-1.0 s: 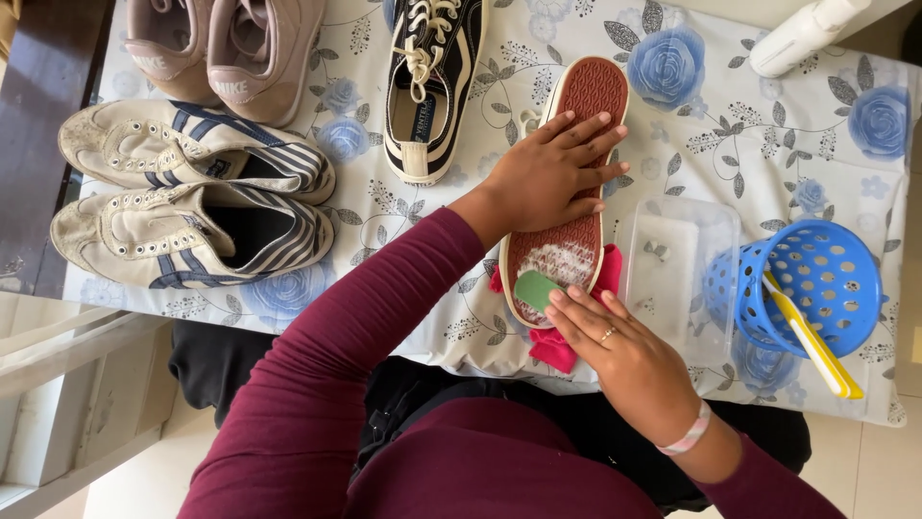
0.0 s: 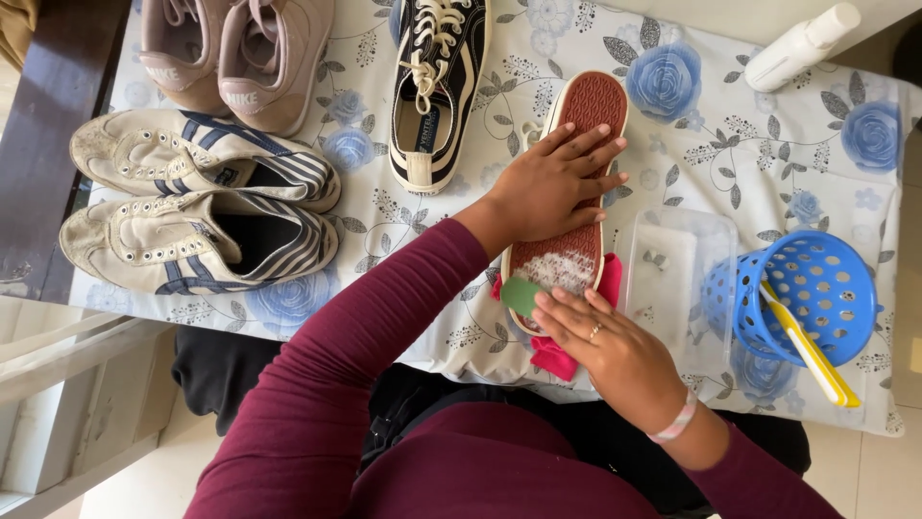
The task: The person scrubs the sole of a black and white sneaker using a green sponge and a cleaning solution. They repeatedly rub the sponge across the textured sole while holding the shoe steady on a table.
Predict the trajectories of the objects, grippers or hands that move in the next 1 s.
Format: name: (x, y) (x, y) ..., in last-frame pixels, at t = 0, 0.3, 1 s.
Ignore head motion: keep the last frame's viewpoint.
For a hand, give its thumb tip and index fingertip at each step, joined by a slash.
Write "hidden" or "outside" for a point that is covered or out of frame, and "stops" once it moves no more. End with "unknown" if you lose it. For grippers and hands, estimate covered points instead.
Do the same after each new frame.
green sponge: (524, 298) (537, 283) (526, 284)
right hand: (570, 336)/(536, 317) (592, 320)/(554, 294) (586, 317)/(538, 296)

